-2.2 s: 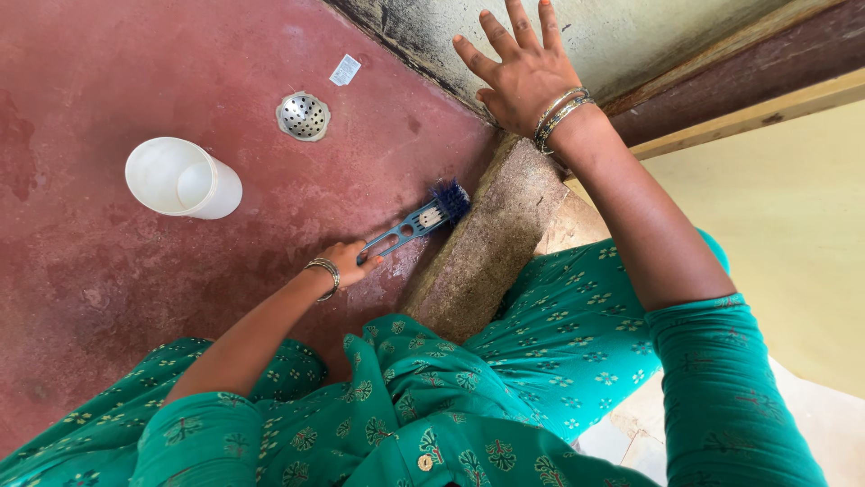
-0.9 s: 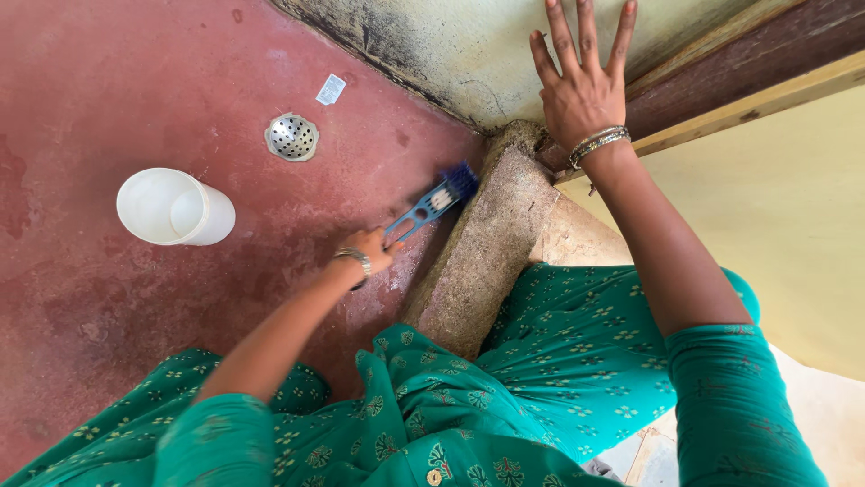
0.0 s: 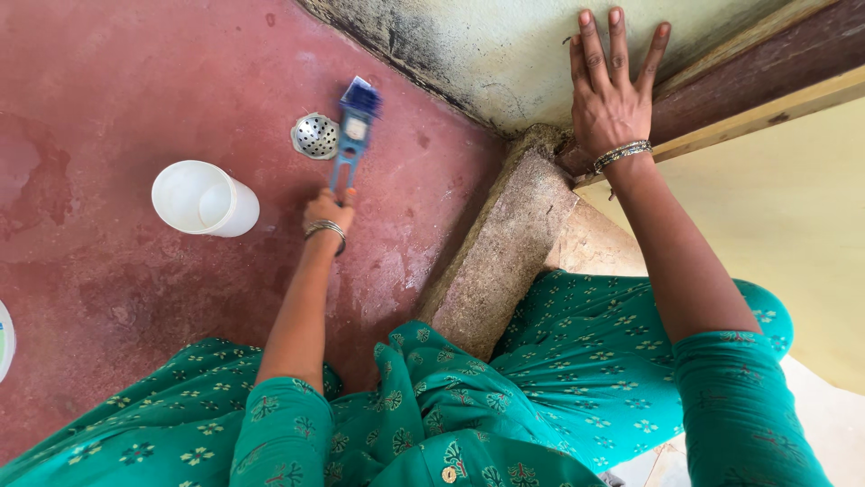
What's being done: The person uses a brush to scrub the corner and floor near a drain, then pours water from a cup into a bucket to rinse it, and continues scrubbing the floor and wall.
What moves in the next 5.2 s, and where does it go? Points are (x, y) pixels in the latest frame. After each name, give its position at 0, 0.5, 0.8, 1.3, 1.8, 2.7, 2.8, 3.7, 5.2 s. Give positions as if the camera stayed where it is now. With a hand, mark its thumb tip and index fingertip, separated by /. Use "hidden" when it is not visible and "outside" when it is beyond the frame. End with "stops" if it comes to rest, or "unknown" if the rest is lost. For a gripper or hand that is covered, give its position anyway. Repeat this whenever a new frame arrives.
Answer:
blue long-handled scrub brush: (343, 170) (440, 219) (441, 221) (447, 224) (458, 205) (407, 257) (412, 253) (459, 200) (338, 184)
left hand: (353, 190)/(333, 201) (441, 242)/(426, 216) (456, 234)/(441, 201) (448, 232)/(435, 205) (468, 214)/(456, 200) (409, 272)/(403, 258) (413, 265)/(406, 253) (461, 210)/(454, 180) (355, 189)/(335, 172)
right hand: (593, 84)/(581, 36) (593, 91)/(567, 39) (588, 88)/(568, 41) (585, 86)/(569, 42) (592, 87)/(574, 41) (586, 92)/(570, 48) (587, 92)/(571, 47) (590, 91)/(553, 44) (561, 80)/(537, 42)

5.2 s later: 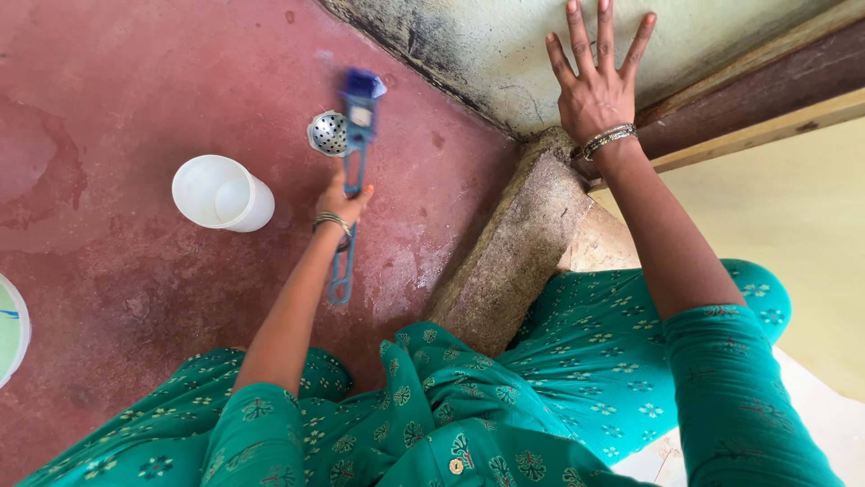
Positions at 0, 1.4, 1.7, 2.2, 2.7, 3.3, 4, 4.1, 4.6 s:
blue long-handled scrub brush: (353, 183) (361, 174) (367, 180) (412, 215) (342, 167) (396, 205) (397, 198) (407, 208) (323, 166)
left hand: (369, 188)/(350, 171) (351, 191)/(357, 209) (358, 201)/(361, 219) (400, 239)/(380, 238) (350, 195)/(334, 210) (383, 224)/(359, 230) (388, 230)/(368, 238) (395, 233)/(373, 236) (334, 191)/(316, 212)

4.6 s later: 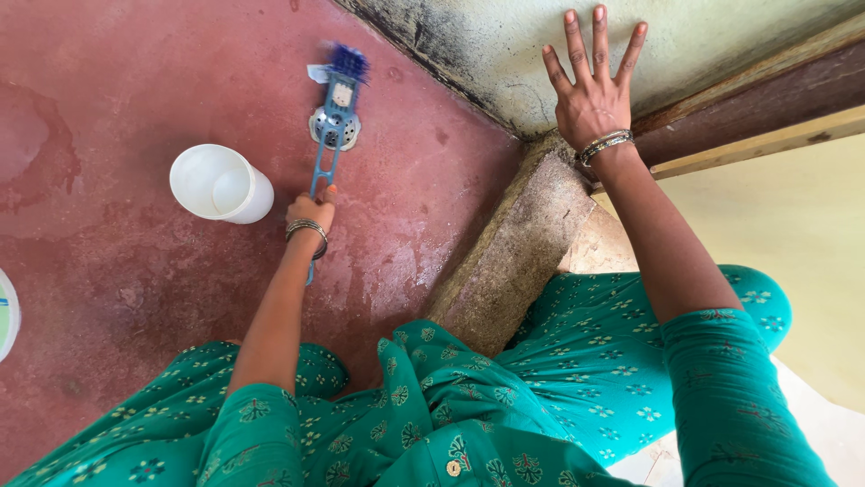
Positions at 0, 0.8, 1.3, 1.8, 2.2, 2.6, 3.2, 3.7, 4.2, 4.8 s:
blue long-handled scrub brush: (327, 160) (390, 193) (388, 192) (388, 200) (357, 190) (355, 244) (340, 209) (318, 195) (393, 242) (326, 163)
left hand: (337, 185)/(319, 206) (381, 220)/(355, 233) (384, 221)/(362, 236) (378, 225)/(351, 234) (353, 221)/(330, 233) (340, 266)/(315, 264) (337, 238)/(315, 248) (321, 223)/(299, 238) (380, 261)/(354, 259) (330, 189)/(309, 207)
right hand: (577, 90)/(549, 50) (577, 90)/(548, 51) (576, 94)/(547, 54) (576, 96)/(547, 55) (571, 92)/(544, 52) (542, 75)/(519, 42) (531, 79)/(506, 43) (536, 82)/(507, 45) (537, 77)/(513, 46) (546, 82)/(516, 47)

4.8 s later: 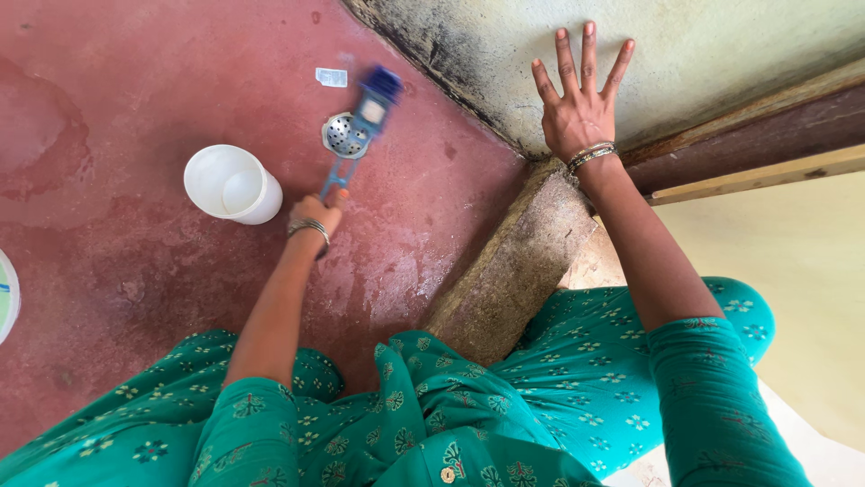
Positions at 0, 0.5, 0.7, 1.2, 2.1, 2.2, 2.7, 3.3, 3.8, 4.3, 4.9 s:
blue long-handled scrub brush: (343, 166) (391, 195) (331, 158) (421, 210) (397, 198) (422, 217) (353, 166) (427, 221) (344, 172) (424, 216) (325, 164)
left hand: (346, 192)/(324, 209) (381, 215)/(355, 226) (338, 184)/(315, 200) (412, 229)/(386, 237) (388, 221)/(366, 235) (412, 238)/(388, 245) (353, 193)/(327, 209) (416, 243)/(392, 247) (347, 196)/(319, 211) (414, 241)/(390, 251) (331, 190)/(312, 210)

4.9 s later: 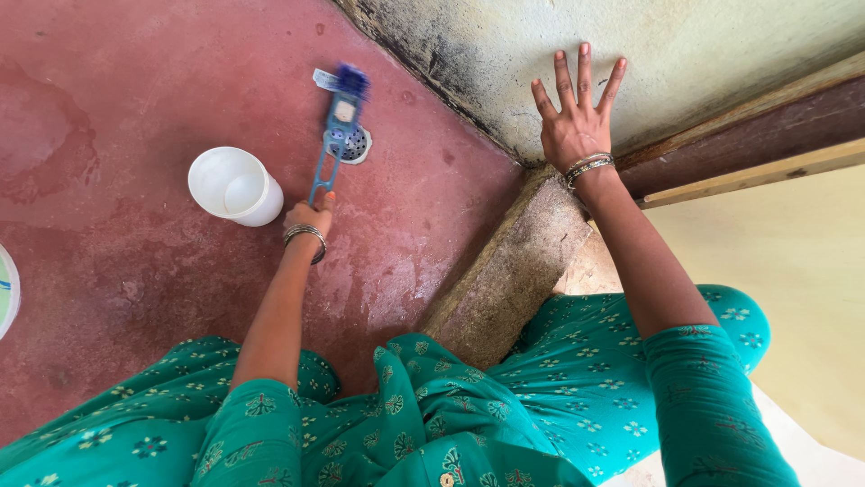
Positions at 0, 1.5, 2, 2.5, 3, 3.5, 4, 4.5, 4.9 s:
blue long-handled scrub brush: (327, 168) (399, 184) (420, 202) (369, 183) (419, 210) (363, 182) (436, 218) (351, 173) (452, 227)
left hand: (333, 193)/(314, 213) (395, 212)/(371, 231) (412, 224)/(386, 242) (372, 206)/(353, 227) (411, 231)/(387, 254) (368, 206)/(348, 227) (424, 241)/(402, 258) (362, 192)/(344, 216) (438, 249)/(415, 257)

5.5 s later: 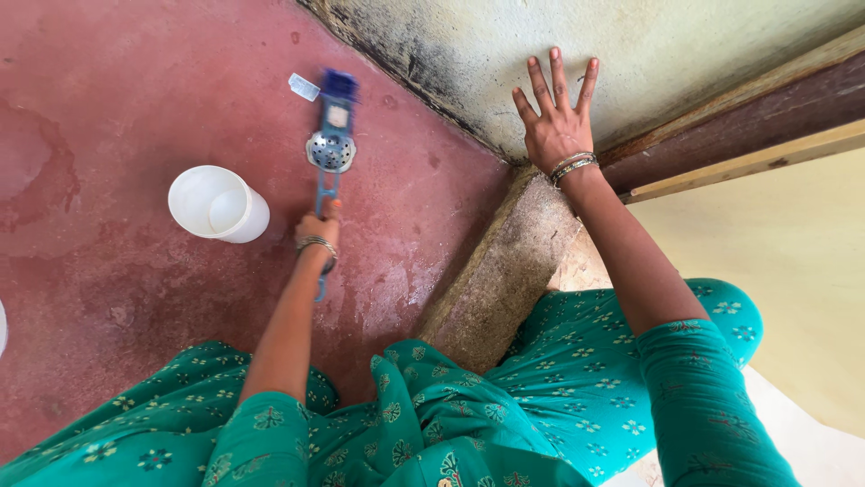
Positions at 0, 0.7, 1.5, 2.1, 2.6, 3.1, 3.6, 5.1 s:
blue long-handled scrub brush: (328, 183) (416, 189) (306, 214) (315, 230) (235, 333) stops
white plastic cup: (218, 204) (218, 204) (223, 204) (254, 185) (281, 174) (251, 102) outside outside
large open bucket with blue and green label: (3, 326) (3, 326) (3, 326) (3, 326) (3, 326) (3, 326) (3, 326) outside
left hand: (339, 199)/(323, 223) (409, 184)/(421, 194) (276, 232)/(248, 191) (279, 211)/(285, 195) (295, 202)/(308, 190) (260, 167)/(280, 141) outside outside
right hand: (538, 123)/(515, 90) (417, 227)/(427, 196) (398, 240)/(389, 194) (387, 242)/(369, 206) (367, 211)/(352, 156) (299, 156)/(299, 115) (3, 27)/outside outside

